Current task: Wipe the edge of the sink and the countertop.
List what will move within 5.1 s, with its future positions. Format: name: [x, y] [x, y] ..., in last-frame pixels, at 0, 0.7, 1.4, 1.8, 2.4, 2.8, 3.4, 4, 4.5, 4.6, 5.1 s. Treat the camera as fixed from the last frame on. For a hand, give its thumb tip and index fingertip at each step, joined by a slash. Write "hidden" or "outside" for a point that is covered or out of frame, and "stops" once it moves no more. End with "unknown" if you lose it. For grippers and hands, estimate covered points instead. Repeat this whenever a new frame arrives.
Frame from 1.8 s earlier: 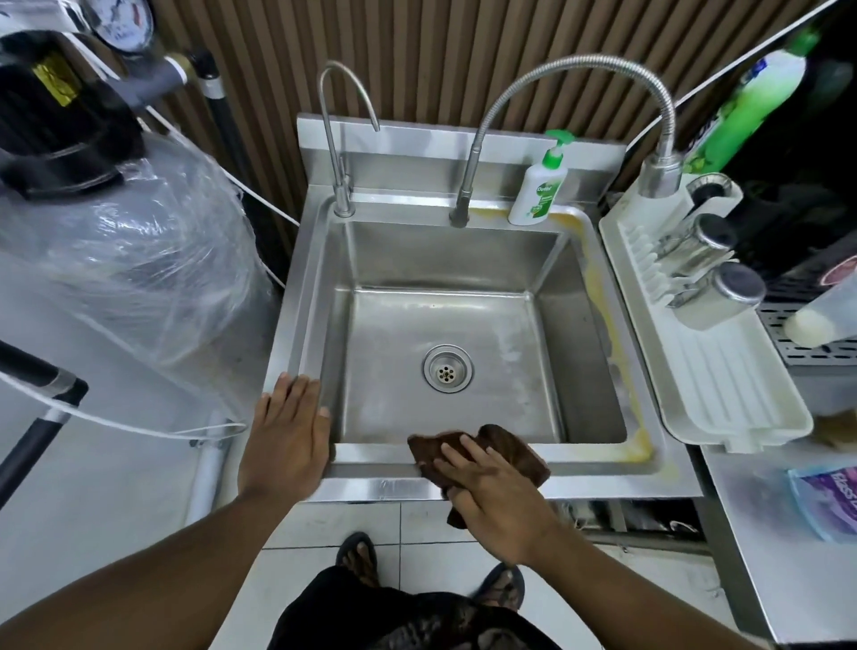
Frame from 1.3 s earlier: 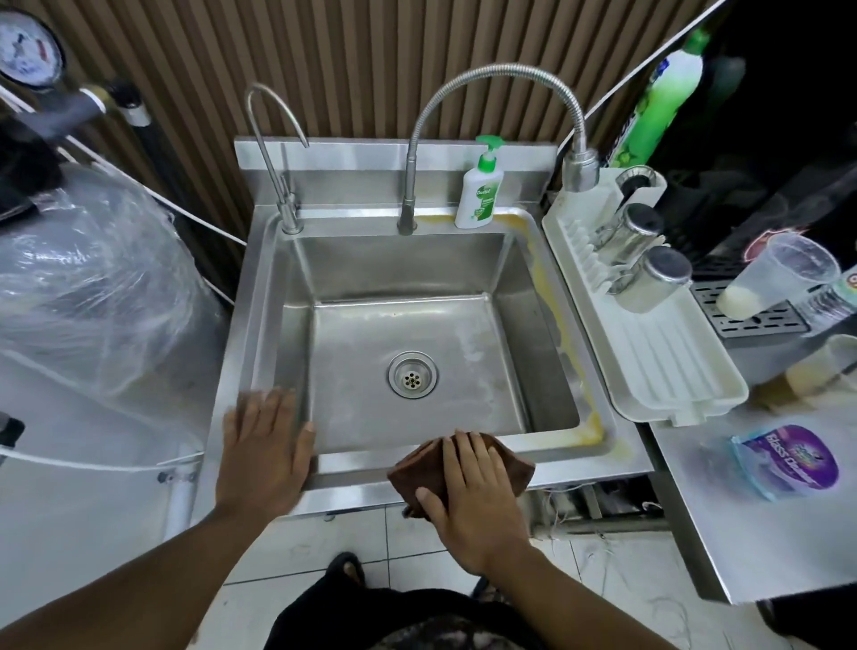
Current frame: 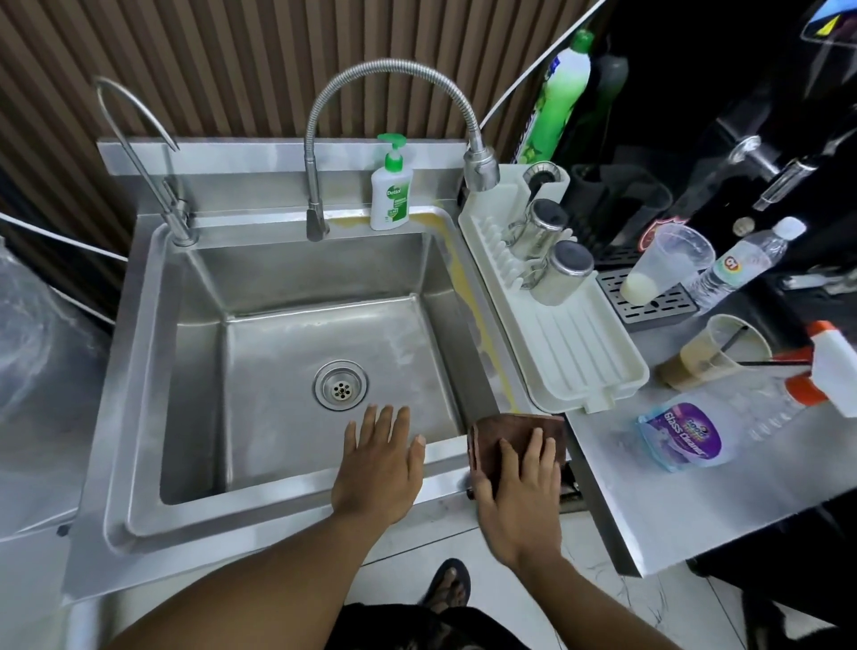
brown cleaning cloth: [517, 449] [524, 444] [477, 460] [475, 454] [516, 438] [475, 460] [470, 456] [522, 442] [523, 434] [516, 438] [460, 465]
left hand: [418, 439]/[404, 405] [413, 440]/[404, 405] [402, 428]/[391, 395] [399, 428]/[388, 393] [401, 430]/[390, 394] [402, 427]/[389, 393] [403, 426]/[391, 392] [404, 429]/[390, 399] [401, 431]/[389, 396] [397, 433]/[386, 399] [381, 426]/[367, 397]
right hand: [484, 471]/[502, 438] [502, 460]/[521, 428] [425, 476]/[425, 431] [421, 472]/[414, 430] [481, 453]/[496, 417] [440, 496]/[445, 449] [418, 492]/[413, 451] [478, 469]/[499, 432] [490, 456]/[513, 424] [480, 457]/[508, 425] [418, 490]/[428, 441]

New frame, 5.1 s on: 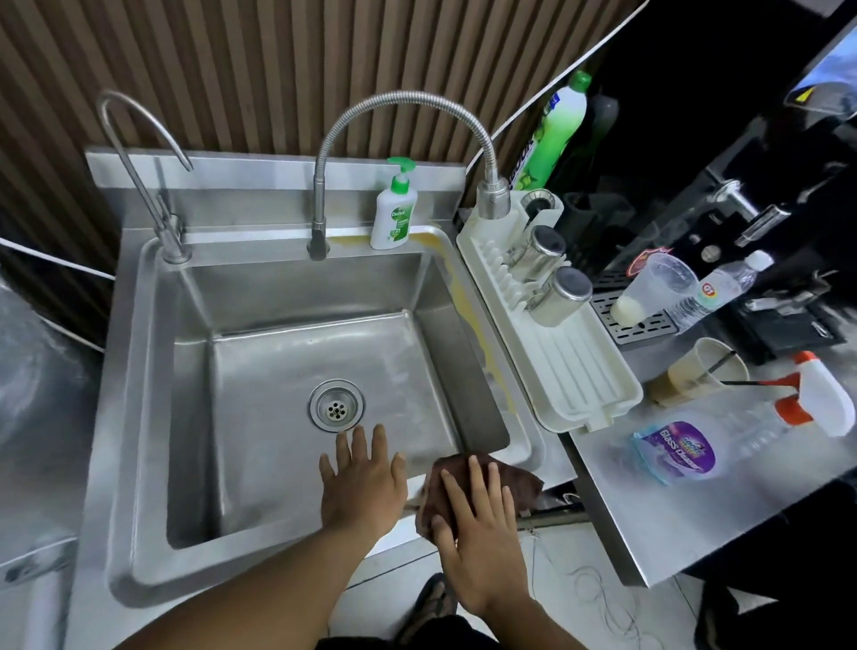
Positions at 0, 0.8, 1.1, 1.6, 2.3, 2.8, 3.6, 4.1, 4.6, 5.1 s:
brown cleaning cloth: [479, 489] [510, 411] [516, 416] [498, 377] [503, 383] stops
flexible metal gooseneck faucet spout: [410, 97] [410, 97] [410, 97] [410, 97] [410, 97] [410, 97] [409, 97] [394, 113] [355, 133] [279, 148]
left hand: [397, 452]/[379, 421] [441, 418]/[408, 394] [441, 418]/[410, 394] [437, 418]/[406, 394] [423, 409]/[392, 389] [411, 248]/[390, 240] [518, 205]/[489, 200] [484, 259]/[461, 247] [397, 283]/[355, 287] [283, 265]/[308, 279]
right hand: [440, 517]/[445, 466] [489, 430]/[486, 382] [494, 445]/[490, 396] [477, 399]/[474, 361] [481, 408]/[477, 368] [481, 421]/[481, 379] [475, 402]/[488, 364] [473, 402]/[489, 368] [472, 410]/[489, 378] [473, 416]/[487, 384]

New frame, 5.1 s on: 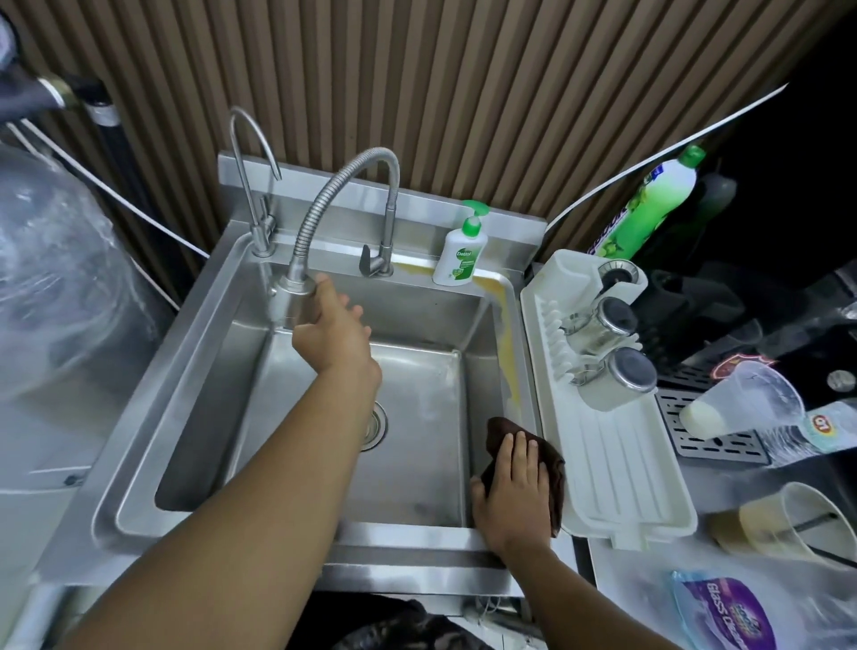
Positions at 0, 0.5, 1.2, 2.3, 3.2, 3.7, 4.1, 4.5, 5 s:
brown cleaning cloth: [525, 462] [525, 464] [526, 464] [521, 441] [516, 400] [517, 409] [516, 417] [513, 383] [512, 402]
flexible metal gooseneck faucet spout: [345, 172] [322, 153] stops
left hand: [322, 276]/[343, 294] [300, 264]/[330, 272] [389, 257]/[367, 246] [388, 251]/[381, 256] stops
right hand: [479, 480]/[509, 451] [483, 481]/[511, 443] [475, 476]/[515, 452] [480, 465]/[514, 429] [491, 443]/[510, 392] [501, 457]/[511, 397] [500, 466]/[511, 410] [484, 427]/[509, 375] [481, 441]/[509, 391]

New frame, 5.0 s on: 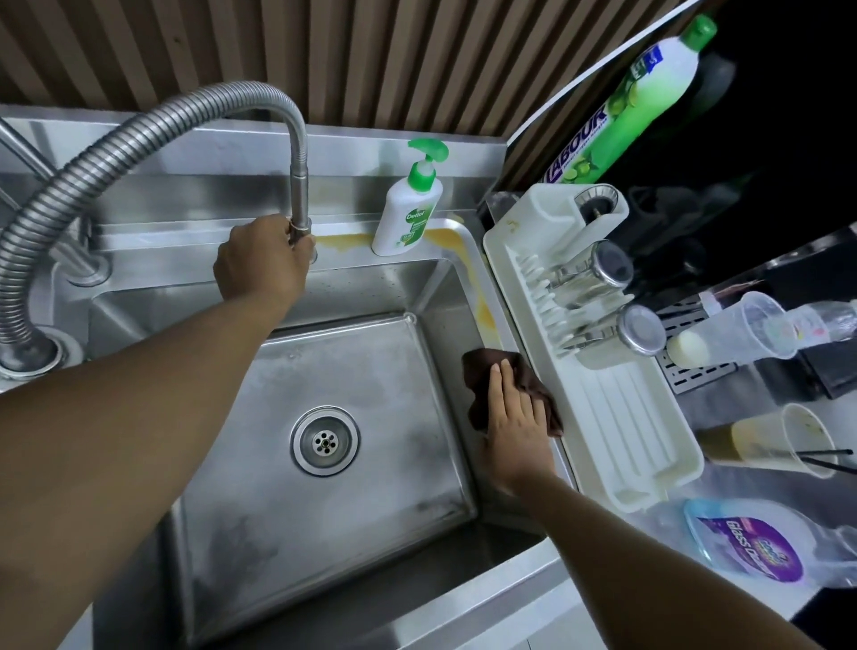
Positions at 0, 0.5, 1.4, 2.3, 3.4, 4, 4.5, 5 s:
brown cleaning cloth: [509, 389] [513, 402] [503, 372] [486, 319] [465, 265] [461, 260] [464, 270] [476, 301]
right hand: [486, 443]/[502, 375] [481, 462]/[505, 394] [474, 421]/[497, 352] [463, 368]/[487, 317] [441, 300]/[472, 260] [438, 300]/[466, 252] [440, 303]/[469, 264] [473, 354]/[485, 323]

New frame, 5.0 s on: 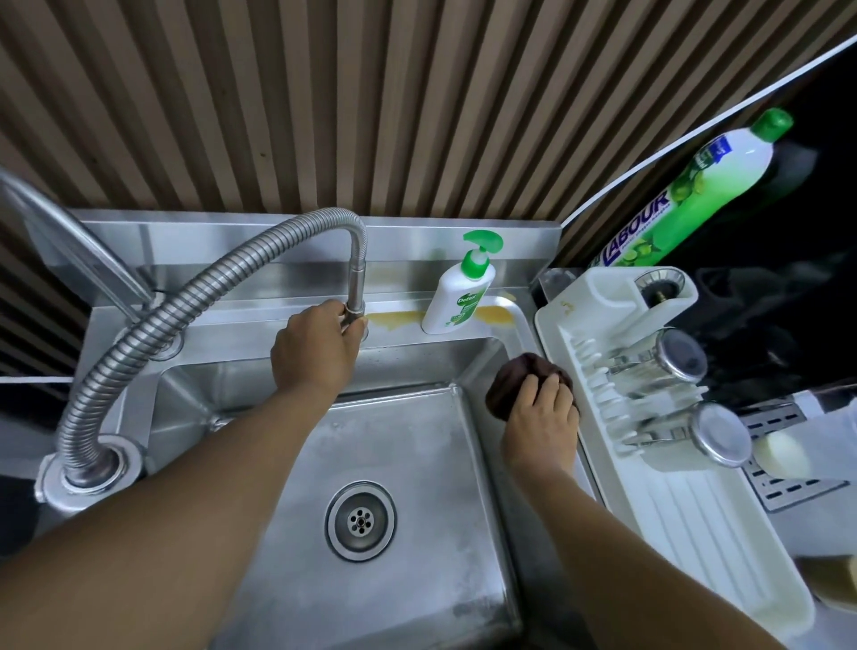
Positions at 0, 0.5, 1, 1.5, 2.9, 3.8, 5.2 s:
brown cleaning cloth: [526, 382] [515, 353] [503, 372] [503, 401] [536, 529] [511, 424] [523, 359]
right hand: [522, 440]/[536, 406] [500, 387]/[510, 346] [491, 406]/[490, 363] [497, 435]/[492, 390] [543, 580]/[535, 541] [507, 465]/[505, 436] [526, 414]/[514, 372]

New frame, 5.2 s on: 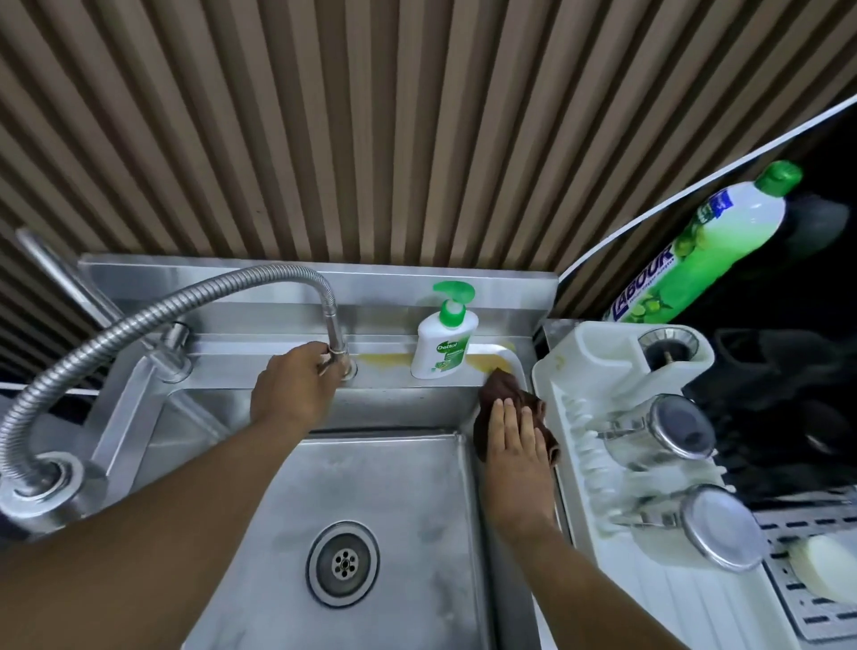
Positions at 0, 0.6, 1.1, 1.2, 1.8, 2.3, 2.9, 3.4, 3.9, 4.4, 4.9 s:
brown cleaning cloth: [513, 413] [505, 410] [505, 409] [505, 408] [496, 396] [513, 293] [416, 282] [432, 287] [401, 284] [369, 279] [514, 280]
white hand soap bottle with green pump: [443, 340] [443, 340] [449, 337] [447, 340] [352, 372] [302, 384] [306, 393] [309, 378] [315, 368] stops
left hand: [345, 356]/[333, 357] [391, 371]/[375, 364] [473, 341]/[453, 315] [467, 347]/[452, 323] [375, 375]/[359, 352] [321, 388]/[308, 362] [320, 397]/[313, 372] [317, 385]/[313, 356] [325, 372]/[313, 355] [331, 374]/[319, 356] [329, 372]/[320, 351]
right hand: [507, 472]/[505, 425] [484, 452]/[503, 427] [485, 452]/[503, 421] [485, 450]/[503, 421] [493, 414]/[488, 403] [521, 295]/[540, 277] [399, 313]/[415, 272] [421, 320]/[442, 275] [409, 325]/[404, 272] [389, 313]/[382, 269] [483, 301]/[520, 273]

